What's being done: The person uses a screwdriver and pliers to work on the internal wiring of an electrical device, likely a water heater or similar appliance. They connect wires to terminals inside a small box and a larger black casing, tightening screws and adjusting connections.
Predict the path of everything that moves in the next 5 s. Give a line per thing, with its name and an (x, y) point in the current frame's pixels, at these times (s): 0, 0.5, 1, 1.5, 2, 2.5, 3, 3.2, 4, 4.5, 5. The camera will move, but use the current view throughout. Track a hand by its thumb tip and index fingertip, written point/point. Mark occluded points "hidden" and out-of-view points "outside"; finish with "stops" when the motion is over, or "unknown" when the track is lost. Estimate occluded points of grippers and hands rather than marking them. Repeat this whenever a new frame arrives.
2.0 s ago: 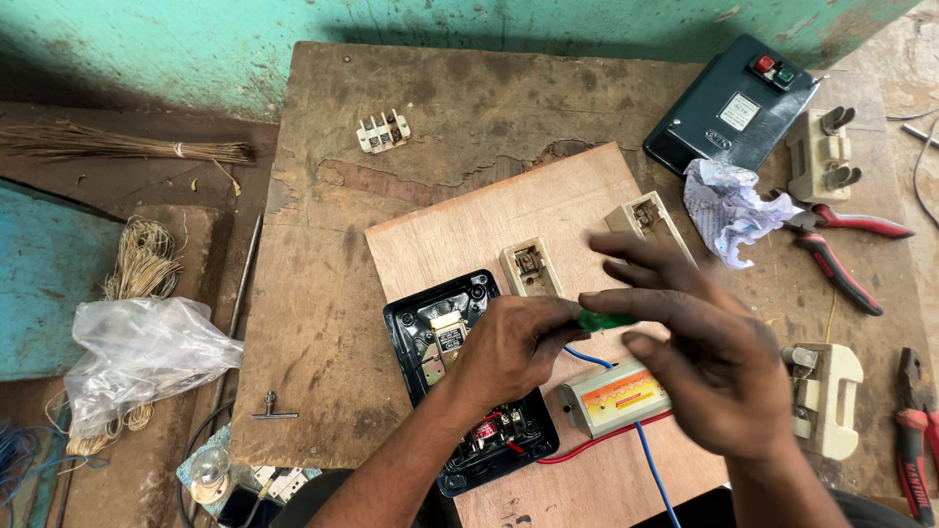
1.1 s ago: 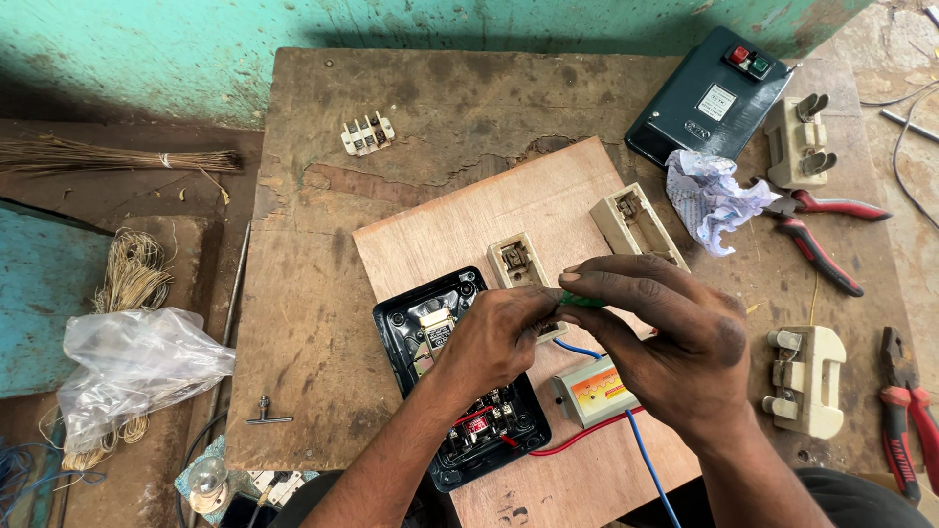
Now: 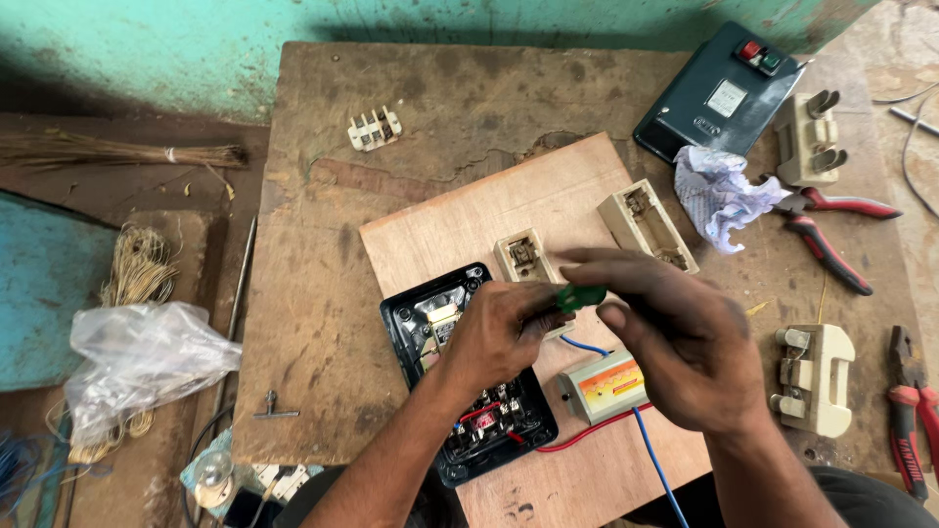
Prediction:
green-handled screwdriver: (566, 301) (578, 293) (514, 242) (493, 226) (489, 224) (489, 222) (509, 212) (508, 214) (378, 204) (374, 275) (374, 277)
left hand: (573, 319)/(579, 301) (575, 314)/(576, 299) (534, 259)/(526, 253) (511, 246)/(508, 238) (506, 247)/(507, 236) (511, 242)/(508, 233) (513, 245)/(489, 189) (533, 241)/(503, 204) (399, 213)/(381, 208) (386, 283)/(362, 268) (389, 279)/(345, 260)
right hand: (587, 314)/(578, 283) (610, 295)/(594, 279) (587, 348)/(607, 335) (570, 342)/(586, 331) (567, 350)/(574, 336) (559, 337)/(578, 329) (573, 334)/(587, 324) (574, 336)/(586, 324) (615, 348)/(575, 296) (853, 294)/(872, 303) (687, 260)/(710, 265)

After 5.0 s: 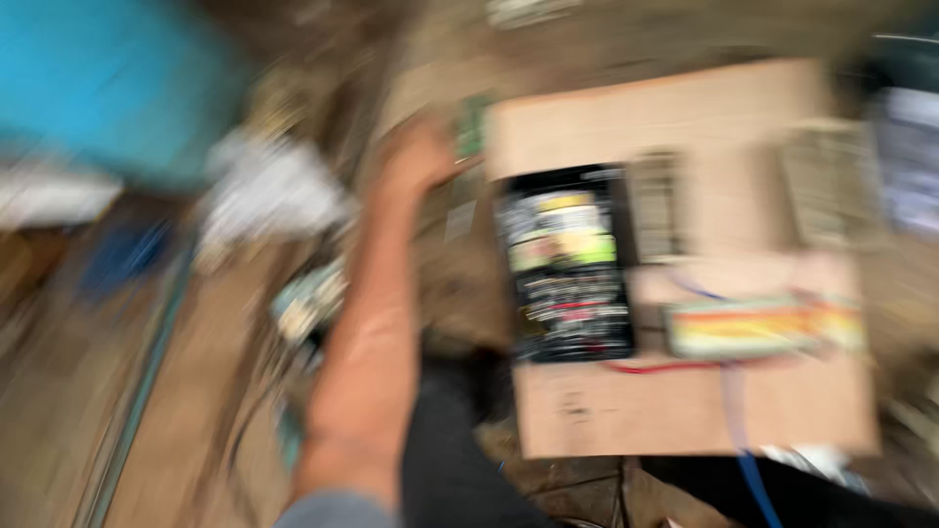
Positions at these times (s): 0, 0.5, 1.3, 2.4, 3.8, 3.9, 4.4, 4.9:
green-handled screwdriver: (467, 154) (429, 70) stops
left hand: (483, 157)/(443, 129) (340, 454)/(326, 457) (400, 450)/(393, 448) unknown
right hand: (820, 231)/(849, 244) (537, 252)/(556, 246) (509, 274)/(523, 264) (846, 110)/(861, 89) (650, 53)/(668, 42) (647, 58)/(668, 44) (643, 66)/(659, 57) (660, 81)/(665, 58)

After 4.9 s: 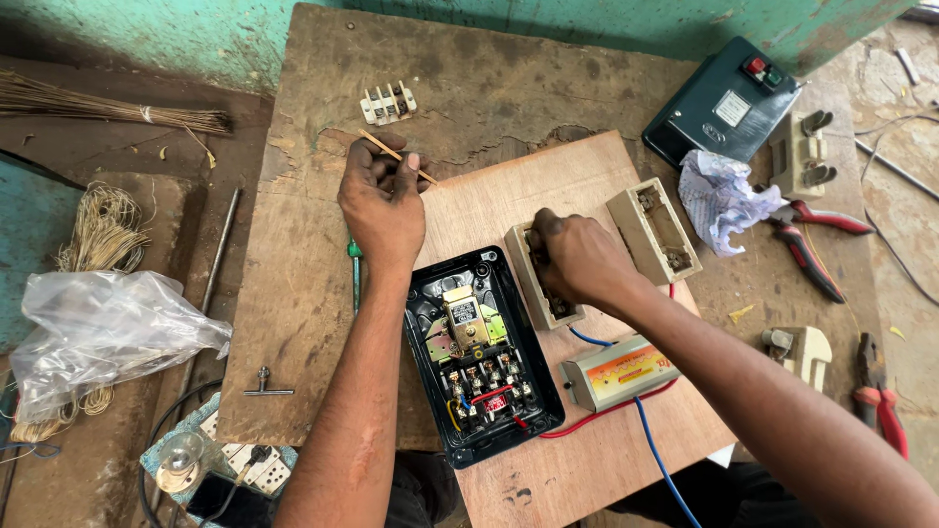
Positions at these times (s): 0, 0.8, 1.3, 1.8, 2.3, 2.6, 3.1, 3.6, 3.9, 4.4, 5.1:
green-handled screwdriver: (355, 261) (355, 261) (355, 261) (360, 271) (345, 179) (517, 245) (581, 255) (624, 278) (619, 274) (617, 288) (615, 294)
thin pale wooden stick: (399, 158) (371, 159) (382, 161) (406, 182) stops
left hand: (411, 156)/(397, 146) (381, 174)/(369, 162) (386, 177)/(376, 161) (362, 216)/(333, 213) (369, 193)/(361, 170) (530, 235)/(498, 189) (587, 266)/(578, 214) (596, 292)/(610, 248) (592, 294)/(592, 281) (581, 306)/(606, 283) (599, 315)/(601, 304)
right hand: (548, 256)/(547, 238) (549, 260)/(547, 252) (547, 250)/(551, 241) (553, 255)/(547, 238) (549, 254)/(556, 248) (539, 245)/(549, 242) (659, 218)/(634, 204) (628, 268)/(650, 221) (636, 270)/(650, 216) (634, 293)/(663, 244) (650, 306)/(647, 246)

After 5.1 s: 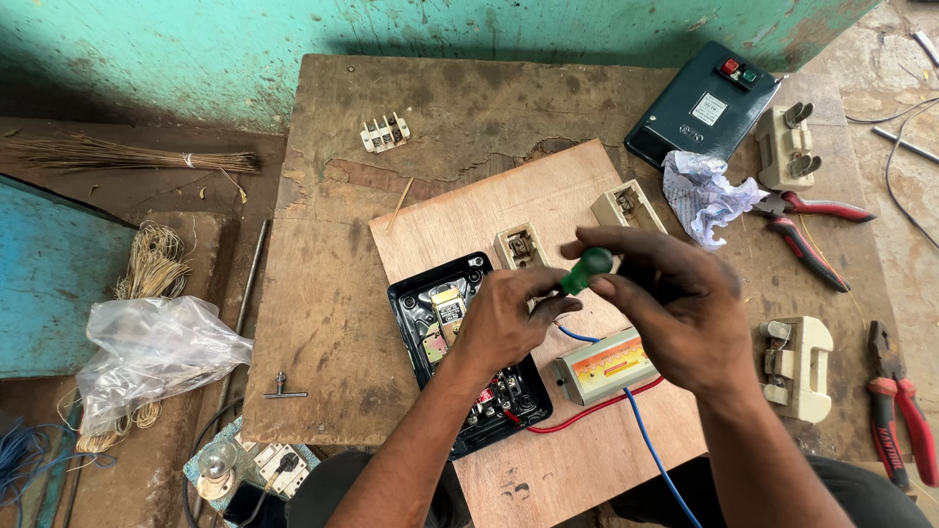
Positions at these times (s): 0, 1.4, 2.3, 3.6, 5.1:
green-handled screwdriver: (574, 282) (448, 206) (447, 199) (358, 201) (360, 206)
left hand: (574, 307)/(577, 297) (473, 230)/(469, 228) (471, 227)/(467, 222) (369, 213)/(365, 218) (372, 217)/(366, 223)
right hand: (597, 287)/(591, 234) (585, 320)/(598, 315) (526, 257)/(539, 252) (528, 261)/(537, 252) (529, 257)/(544, 253)

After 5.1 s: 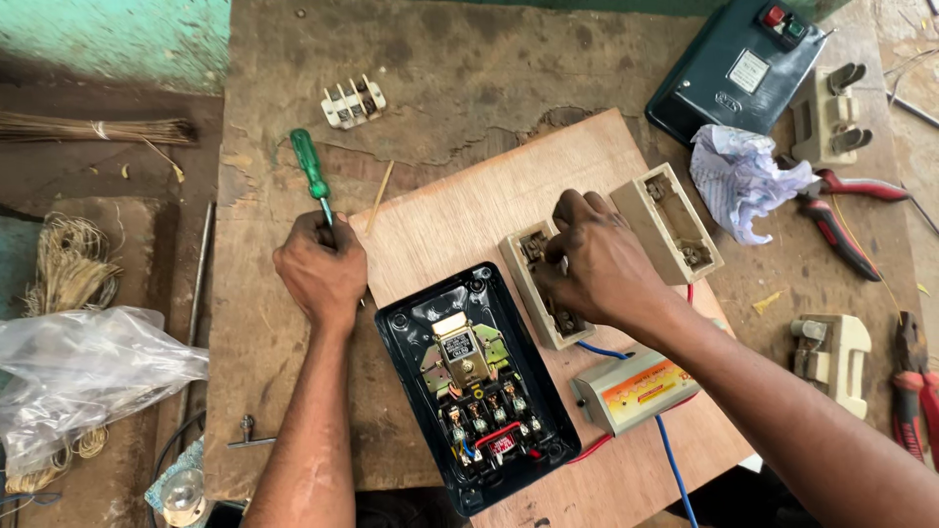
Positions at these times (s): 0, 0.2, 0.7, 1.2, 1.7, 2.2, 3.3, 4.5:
right hand: (542, 270)/(559, 260) (545, 274)/(565, 268) (543, 274)/(558, 265) (541, 273)/(551, 261) (555, 289)/(569, 286) (554, 281)/(557, 281) (545, 287)/(557, 284) (552, 294)/(565, 285)

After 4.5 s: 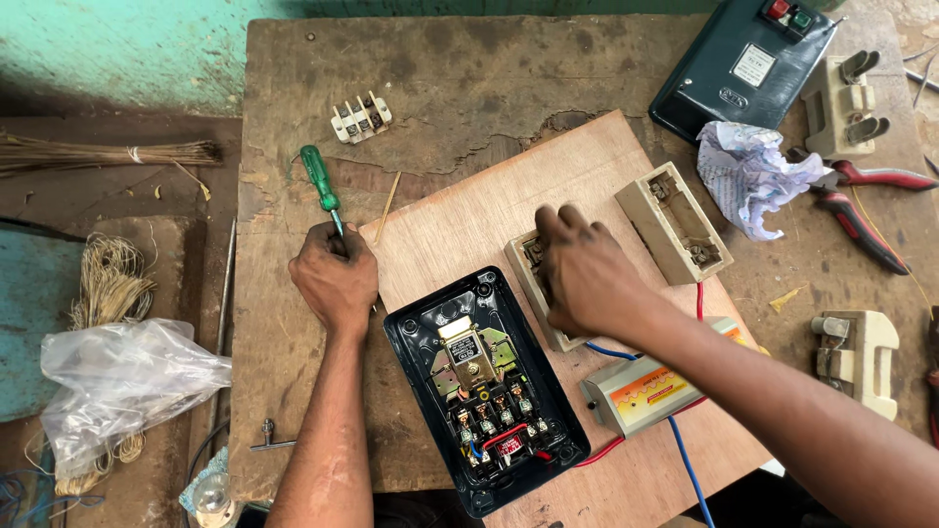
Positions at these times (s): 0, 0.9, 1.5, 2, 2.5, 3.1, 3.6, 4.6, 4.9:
green-handled screwdriver: (336, 219) (334, 225) (328, 219) (333, 222) (334, 219) (335, 220) (337, 220) (566, 275) (579, 283)
thin brown wooden stick: hidden (645, 251) (622, 230) stops
short blue wire: (610, 352) (610, 352) (607, 349) (596, 354) (606, 347) (614, 351) (613, 350) (590, 350) (601, 349)
left hand: (349, 230)/(344, 234) (347, 229)/(338, 236) (340, 226)/(332, 234) (345, 230)/(340, 235) (346, 229)/(341, 235) (347, 229)/(342, 234) (348, 229)/(344, 235) (586, 299)/(572, 279) (598, 311)/(581, 277)
right hand: (559, 297)/(573, 288) (665, 262)/(678, 237) (600, 363)/(616, 350) (592, 366)/(599, 358) (585, 357)/(604, 348) (596, 357)/(606, 346) (592, 349)/(602, 342) (580, 352)/(597, 344) (582, 352)/(598, 341)

